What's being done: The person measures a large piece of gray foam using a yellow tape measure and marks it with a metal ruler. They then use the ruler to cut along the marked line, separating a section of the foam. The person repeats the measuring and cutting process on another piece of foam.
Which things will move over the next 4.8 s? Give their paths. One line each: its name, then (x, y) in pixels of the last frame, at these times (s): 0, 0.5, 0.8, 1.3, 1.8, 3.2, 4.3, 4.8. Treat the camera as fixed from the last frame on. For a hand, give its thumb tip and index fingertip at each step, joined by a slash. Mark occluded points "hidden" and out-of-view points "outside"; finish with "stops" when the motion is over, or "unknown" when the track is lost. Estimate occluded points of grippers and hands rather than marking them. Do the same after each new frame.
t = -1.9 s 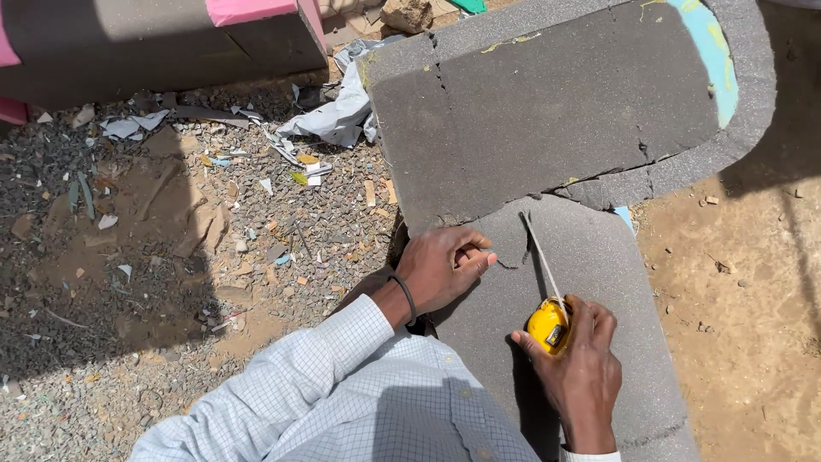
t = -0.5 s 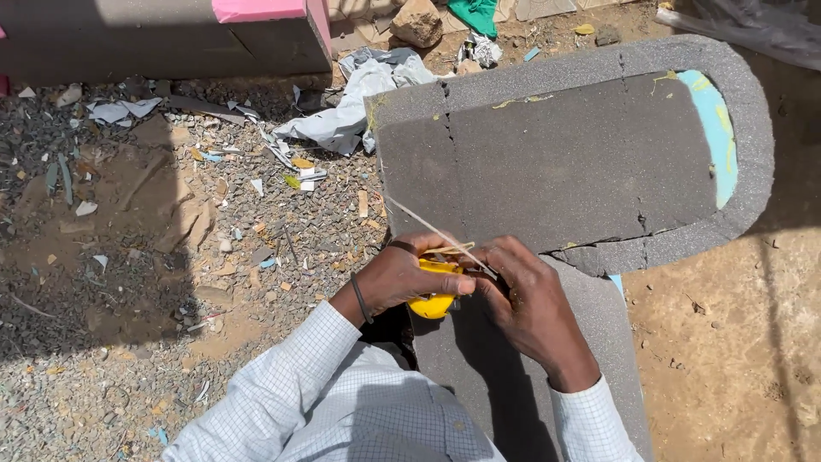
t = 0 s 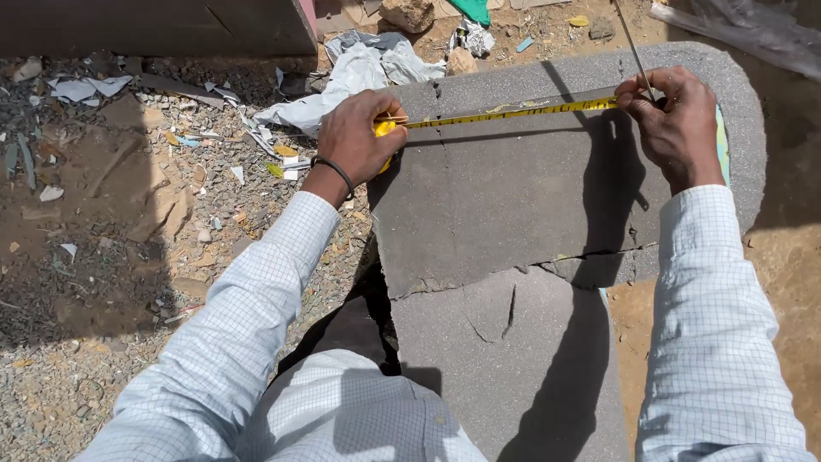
yellow tape measure: (384, 136) (400, 119) (403, 122) (415, 127) (420, 125) (433, 264) (436, 263) (425, 278)
long thin metal ruler blade: (636, 54) (638, 46) (644, 49) (643, 55) (646, 63) (627, 173) (631, 171) (686, 328)
left hand: (400, 130)/(399, 122) (411, 116)/(406, 109) (416, 118)/(409, 111) (431, 121)/(420, 114) (439, 120)/(423, 116) (451, 259)/(440, 257) (453, 261)/(441, 257) (440, 238)/(430, 247)
right hand: (627, 100)/(619, 95) (623, 84)/(617, 82) (624, 80)/(620, 82) (625, 84)/(619, 83) (623, 85)/(620, 82) (630, 226)/(628, 216) (629, 226)/(628, 213) (691, 313)/(686, 312)

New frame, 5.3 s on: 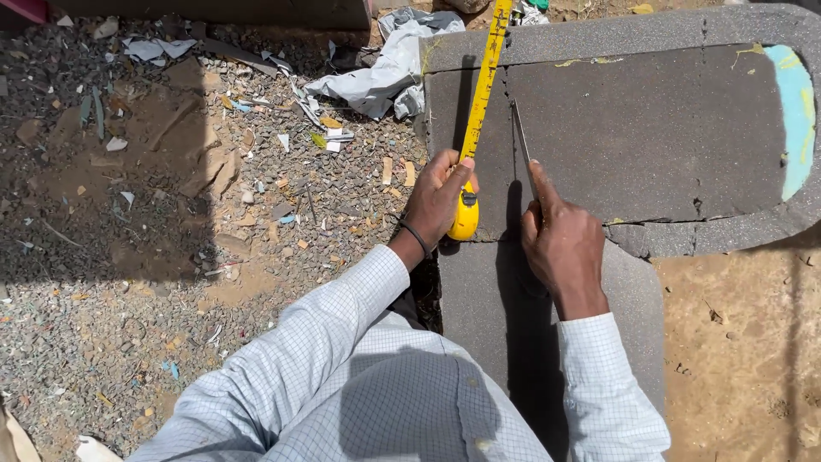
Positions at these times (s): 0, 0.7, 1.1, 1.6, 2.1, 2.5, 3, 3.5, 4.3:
yellow tape measure: (464, 214) (470, 214) (469, 217) (471, 217) (471, 217) (472, 218) (466, 214) (464, 223) (445, 252)
long thin metal ruler blade: (525, 144) (520, 113) (516, 125) (516, 179) (515, 208) (520, 261) (567, 317) (573, 332) (546, 406)
left hand: (467, 160)/(469, 174) (477, 159)/(480, 174) (477, 160)/(480, 176) (479, 162)/(480, 177) (477, 164)/(478, 177) (478, 165)/(476, 178) (480, 164)/(474, 176) (492, 182)/(478, 188) (495, 250)/(480, 241)
right hand: (538, 218)/(539, 169) (528, 183)/(524, 130) (528, 191)/(517, 139) (531, 242)/(523, 197) (534, 276)/(526, 226) (540, 333)/(529, 280) (555, 367)/(548, 368) (534, 345)/(525, 363) (519, 383)/(503, 381)

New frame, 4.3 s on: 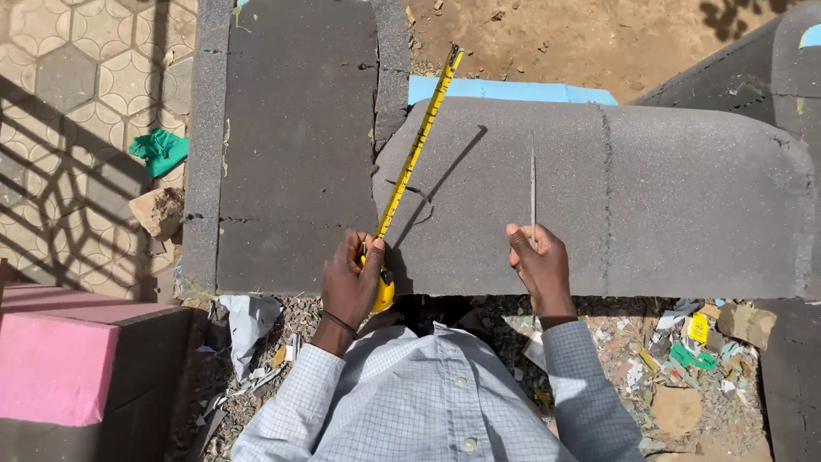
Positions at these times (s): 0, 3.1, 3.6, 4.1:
yellow tape measure: (382, 287) (776, 168) (737, 181) (756, 183)
left hand: (384, 243)/(376, 253) (789, 160)/(777, 162) (755, 150)/(743, 152) (763, 151)/(756, 155)

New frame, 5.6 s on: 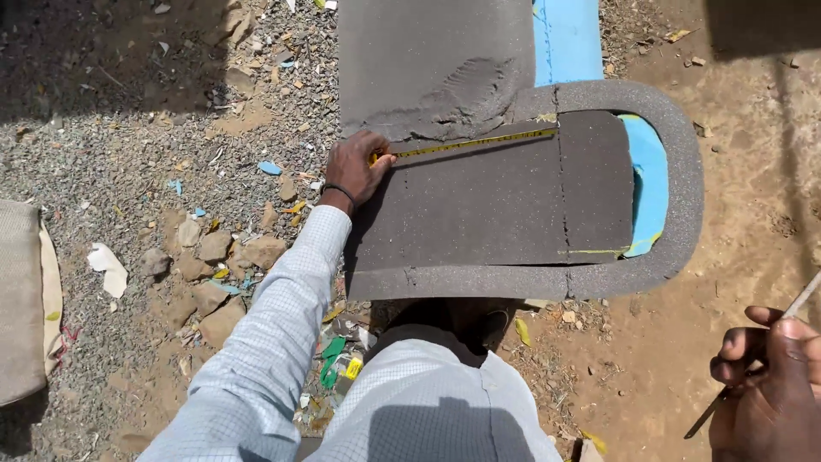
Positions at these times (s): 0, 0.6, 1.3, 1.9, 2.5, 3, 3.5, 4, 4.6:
yellow tape measure: (376, 160) (386, 146) (393, 143) (394, 142) (393, 142) (383, 137) (373, 160) (376, 271) (384, 274)
long thin metal ruler blade: (789, 314) (594, 244) (411, 189) (401, 167) (398, 168) (395, 160) (428, 231) (566, 302) (569, 311)
left hand: (396, 159)/(385, 156) (404, 144)/(394, 143) (408, 144)/(399, 138) (405, 144)/(395, 139) (405, 141)/(397, 136) (399, 133)/(390, 134) (391, 156)/(381, 157) (393, 268)/(386, 267) (401, 270)/(393, 263)
right hand: (787, 323)/(757, 316) (593, 290)/(577, 287) (421, 231)/(419, 194) (412, 220)/(408, 179) (407, 218)/(405, 176) (409, 209)/(405, 173) (440, 279)/(441, 233) (552, 324)/(575, 297) (557, 331)/(581, 305)

